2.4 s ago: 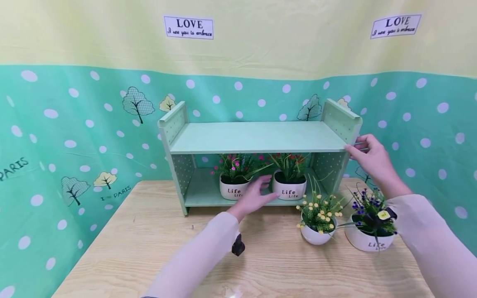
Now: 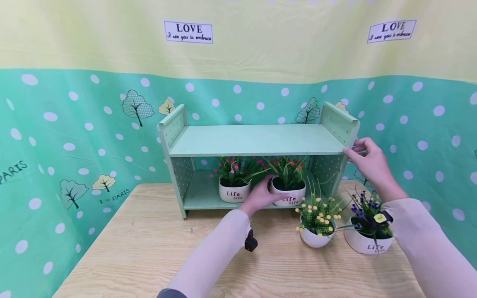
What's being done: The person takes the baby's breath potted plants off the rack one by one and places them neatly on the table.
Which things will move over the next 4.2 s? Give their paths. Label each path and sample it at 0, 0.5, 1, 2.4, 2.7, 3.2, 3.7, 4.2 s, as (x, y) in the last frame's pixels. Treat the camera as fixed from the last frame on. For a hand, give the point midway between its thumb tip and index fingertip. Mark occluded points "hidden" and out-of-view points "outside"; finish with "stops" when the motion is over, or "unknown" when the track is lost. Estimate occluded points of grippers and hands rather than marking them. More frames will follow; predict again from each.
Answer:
white pot with red flowers: (288, 185) (282, 188) (278, 194) (269, 224) (267, 227) stops
left hand: (280, 184) (274, 188) (269, 196) (260, 224) (258, 228) (257, 229) (254, 224) (240, 209)

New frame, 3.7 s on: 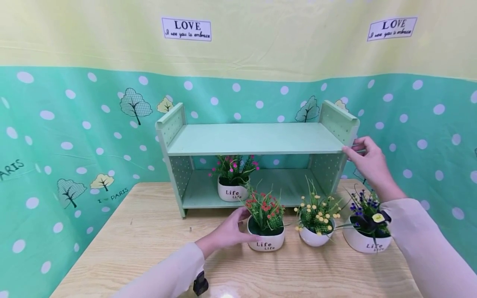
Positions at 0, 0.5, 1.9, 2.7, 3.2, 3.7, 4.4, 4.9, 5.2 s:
white pot with pink flowers: (234, 183) (234, 183) (234, 183) (234, 183) (234, 184) (232, 183) (226, 185) (220, 189) (218, 193)
left hand: (253, 223) (239, 208) (217, 182) (223, 180) (224, 181) (224, 181) (215, 186) (207, 189) (204, 194)

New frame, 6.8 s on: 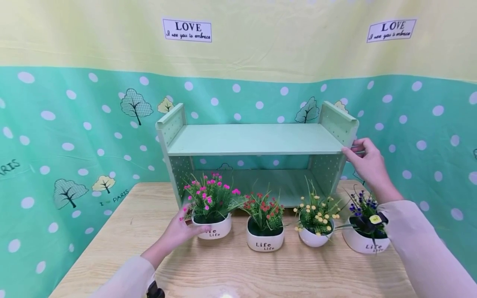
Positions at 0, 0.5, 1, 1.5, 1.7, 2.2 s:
white pot with pink flowers: (211, 214) (208, 218) (207, 224) (208, 227) stops
left hand: (198, 214) (195, 218) (195, 226) stops

